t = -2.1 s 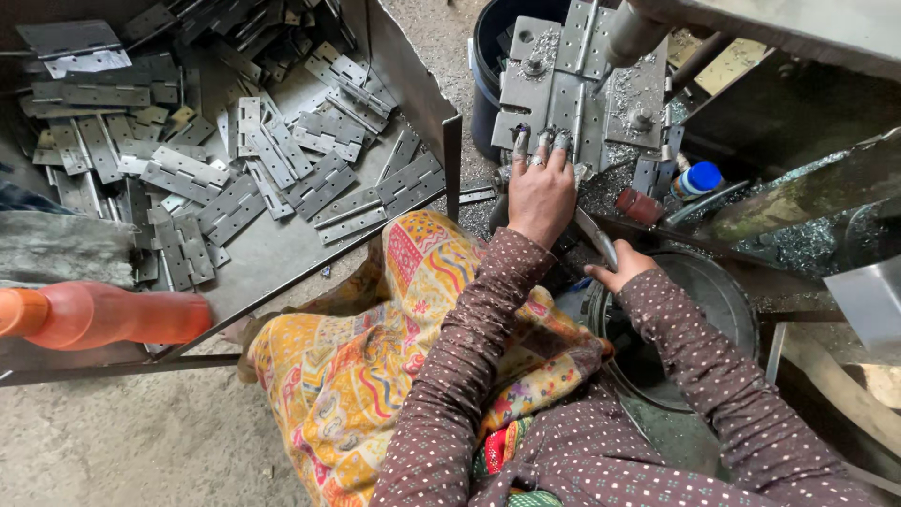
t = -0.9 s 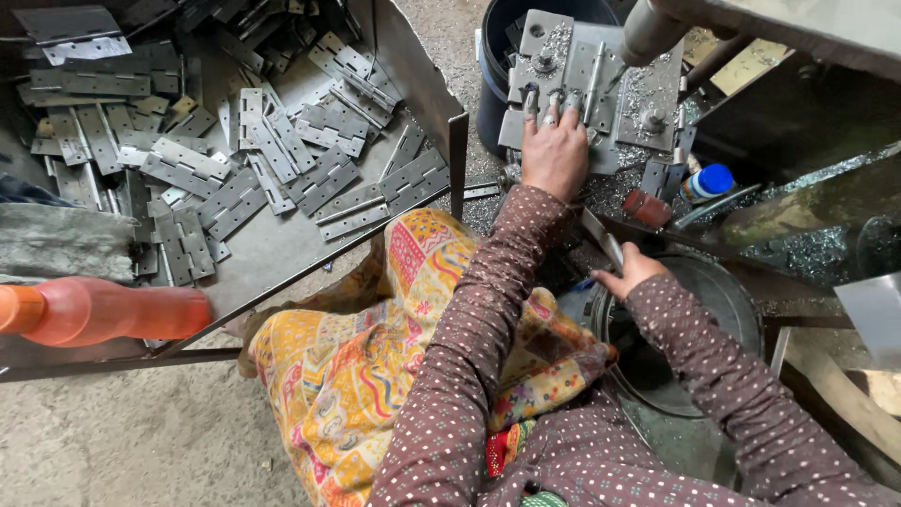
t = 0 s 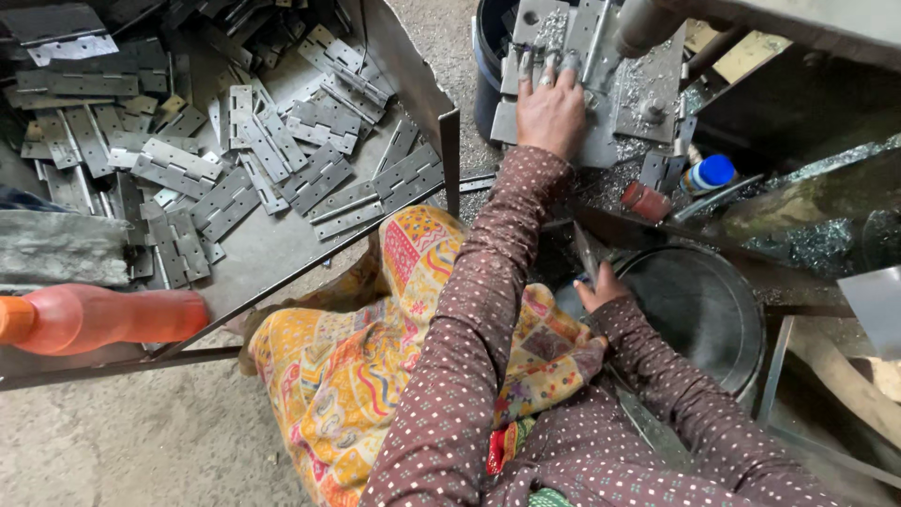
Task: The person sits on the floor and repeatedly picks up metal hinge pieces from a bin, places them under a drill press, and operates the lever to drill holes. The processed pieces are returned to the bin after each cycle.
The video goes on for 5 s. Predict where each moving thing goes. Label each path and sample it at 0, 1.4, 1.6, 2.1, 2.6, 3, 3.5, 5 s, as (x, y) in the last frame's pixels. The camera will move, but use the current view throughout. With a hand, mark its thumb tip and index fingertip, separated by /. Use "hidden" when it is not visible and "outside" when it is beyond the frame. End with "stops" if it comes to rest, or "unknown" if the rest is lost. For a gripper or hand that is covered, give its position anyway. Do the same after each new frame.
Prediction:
metal drill press lever: (584, 248) (595, 231) (596, 231) (594, 229) (594, 229) (590, 247) (590, 244) (640, 200)
steel butt hinge: (594, 44) (515, 123) (538, 118) (582, 108) (580, 104) (581, 86) (592, 65) (590, 47)
left hand: (576, 97)/(572, 94) (557, 134)/(557, 103) (538, 152)/(521, 129) (576, 140)/(572, 123) (575, 150)/(569, 135) (575, 139)/(570, 126) (582, 124)/(579, 110) (347, 153)/(343, 139)
right hand: (571, 277)/(597, 258) (619, 241)/(639, 224) (619, 242)/(639, 225) (606, 254)/(629, 234) (582, 275)/(615, 255) (576, 274)/(605, 258) (580, 272)/(606, 260) (653, 250)/(680, 248)

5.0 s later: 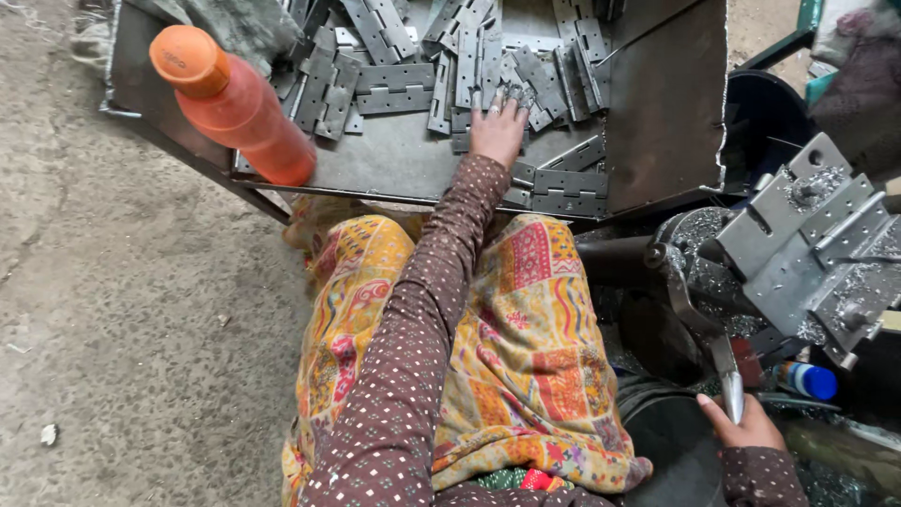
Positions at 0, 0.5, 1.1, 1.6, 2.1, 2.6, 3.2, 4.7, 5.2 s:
metal drill press lever: (719, 349) (721, 352) (680, 338) (661, 342) (674, 345) (692, 346) (703, 352) (708, 357) (710, 360)
steel butt hinge: (486, 134) (500, 119) (801, 240) (735, 307) (688, 286) outside hidden hidden hidden
left hand: (516, 122)/(522, 107) (523, 122)/(527, 120) (690, 240)/(699, 235) (674, 312)/(689, 310) (640, 294)/(664, 290) (452, 185)/(460, 151) (456, 174)/(472, 150) (537, 193)/(552, 173) (531, 192)/(547, 169)
right hand: (702, 399)/(721, 412) (703, 398)/(720, 409) (656, 374)/(683, 385) (635, 366)/(666, 378) (647, 373)/(677, 385) (670, 383)/(697, 400) (677, 397)/(699, 401) (686, 404)/(705, 408) (686, 405)/(703, 409)

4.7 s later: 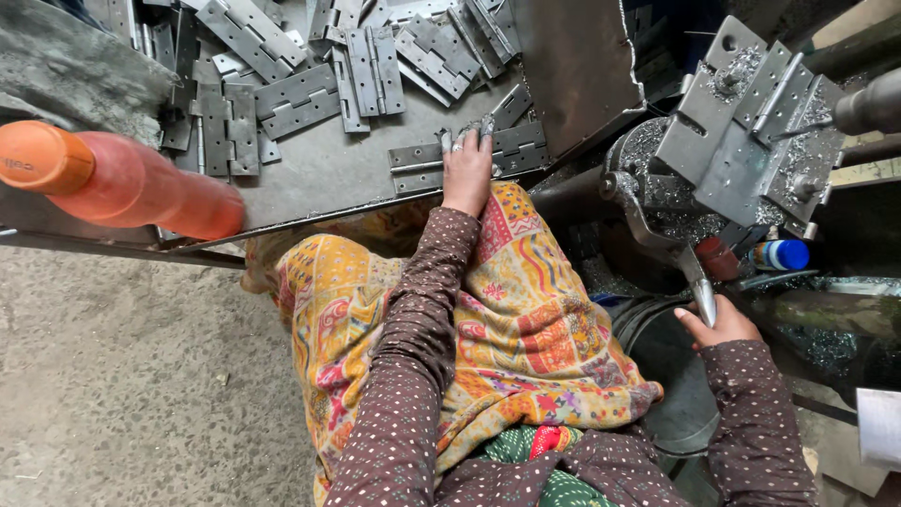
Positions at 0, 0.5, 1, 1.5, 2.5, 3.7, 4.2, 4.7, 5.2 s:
metal drill press lever: (687, 262) (689, 264) (689, 268) (675, 265) (646, 258) (644, 250) (649, 267) (648, 268) (650, 258)
steel butt hinge: (512, 149) (514, 150) (518, 150) (516, 150) (776, 218) (712, 228) (814, 246) (749, 204) (763, 163)
left hand: (480, 158)/(488, 134) (473, 159)/(482, 131) (478, 157)/(483, 142) (472, 157)/(477, 144) (690, 238)/(685, 228) (677, 214)/(676, 204) (709, 254)/(744, 238) (684, 243)/(676, 200) (685, 191)/(682, 168)
right hand: (678, 312)/(697, 309) (678, 313)/(695, 311) (677, 316)/(694, 314) (682, 325)/(699, 321) (629, 293)/(652, 295) (628, 288)/(656, 286) (627, 292)/(655, 287) (627, 295)/(657, 291) (634, 295)/(665, 293)

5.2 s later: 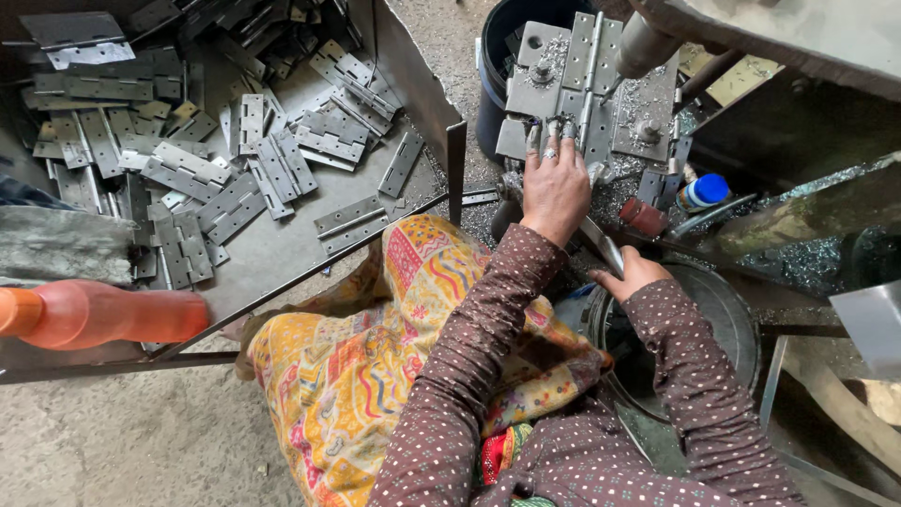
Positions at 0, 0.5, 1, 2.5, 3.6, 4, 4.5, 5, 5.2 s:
metal drill press lever: (595, 237) (588, 247) (585, 258) (590, 236) (590, 235) (593, 239) (594, 240) (586, 251) (597, 238)
steel butt hinge: (583, 127) (583, 124) (583, 108) (583, 129) (571, 152) (584, 125) stops
left hand: (576, 168)/(568, 149) (566, 172)/(563, 157) (568, 157)/(565, 140) (573, 181)/(568, 164) (586, 192)/(556, 161) (576, 158)/(571, 143) (579, 157)/(571, 142) (576, 163)/(568, 149) (576, 164)/(566, 150)
right hand: (591, 276)/(624, 265) (576, 284)/(606, 267) (572, 289)/(602, 268) (599, 264)/(623, 239) (599, 264)/(620, 241) (596, 268)/(619, 244) (577, 278)/(612, 253) (577, 286)/(608, 262) (583, 278)/(619, 258)

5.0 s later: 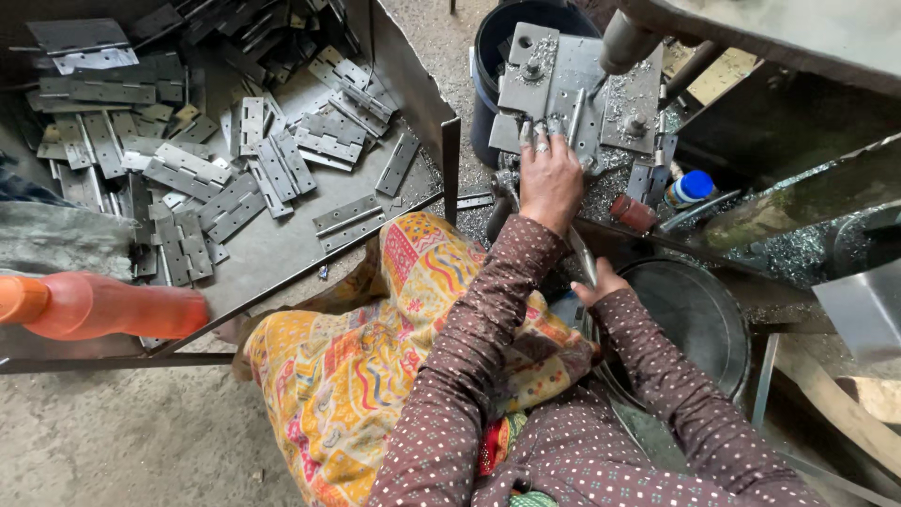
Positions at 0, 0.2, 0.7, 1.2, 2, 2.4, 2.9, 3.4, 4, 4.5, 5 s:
metal drill press lever: (579, 249) (588, 236) (583, 239) (576, 254) (583, 242) (578, 253) (584, 250) (601, 223) (644, 222) (635, 216) (623, 212)
steel butt hinge: (574, 124) (571, 124) (569, 123) (572, 121) (571, 107) (580, 84) (581, 63) stops
steel butt hinge: (286, 166) (286, 166) (286, 166) (286, 166) (286, 166) (286, 166) (286, 166) (286, 166) (286, 159) (281, 177) (302, 207)
left hand: (566, 161)/(559, 148) (567, 162)/(557, 149) (563, 159)/(554, 143) (560, 158)/(555, 146) (562, 153)/(557, 148) (569, 142)/(566, 131) (569, 117)/(565, 111) (459, 189)/(447, 163) (322, 173)/(311, 161) (285, 179)/(274, 179) (298, 201)/(291, 189)
right hand: (570, 283)/(600, 260) (576, 275)/(610, 256) (572, 277)/(605, 256) (564, 279)/(591, 259) (573, 280)/(605, 261) (569, 283)/(597, 261) (573, 282)/(603, 265) (605, 268)/(630, 260) (651, 266)/(674, 263) (644, 260)/(667, 256) (632, 256)/(657, 253)

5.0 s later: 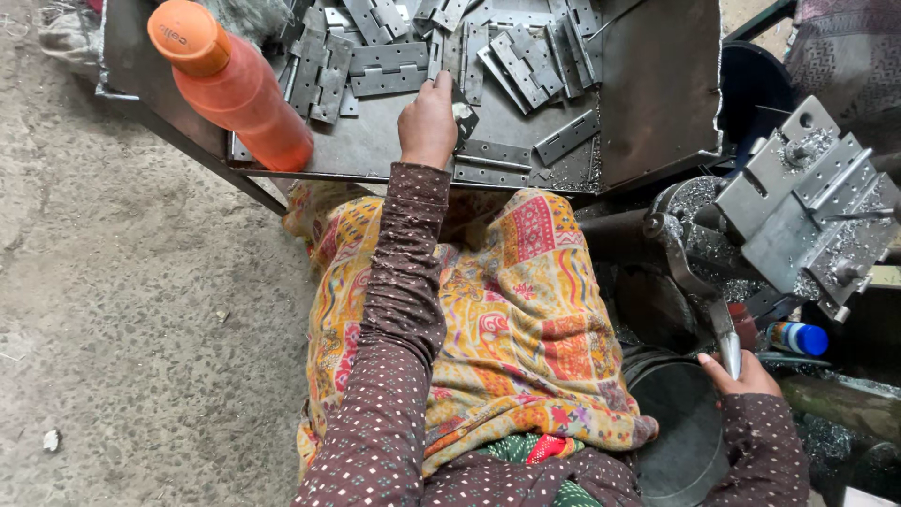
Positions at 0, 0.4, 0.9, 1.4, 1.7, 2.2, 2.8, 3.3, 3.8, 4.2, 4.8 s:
metal drill press lever: (718, 314) (716, 314) (673, 305) (662, 301) (663, 305) (642, 317) (637, 321) (646, 323) (654, 319) stops
steel butt hinge: (456, 117) (457, 121) (630, 173) (795, 244) (795, 226) (801, 226) (801, 225) (796, 205) (789, 202) (794, 205) (809, 192)
left hand: (441, 103)/(443, 86) (439, 110)/(449, 90) (568, 186)/(592, 173) (714, 268)/(733, 245) (712, 245)/(713, 233) (721, 246)/(721, 234) (721, 249)/(726, 232) (730, 227)/(729, 212) (724, 227)/(723, 209) (728, 226)/(723, 214) (734, 221)/(728, 214)
right hand: (701, 357)/(719, 367) (697, 355)/(716, 363) (653, 338)/(683, 344) (638, 333)/(667, 337) (639, 336)/(669, 344) (617, 337)/(643, 335) (612, 333)/(641, 333) (620, 337)/(641, 340) (627, 338)/(656, 342) (628, 339)/(661, 340) (623, 343)/(656, 345)

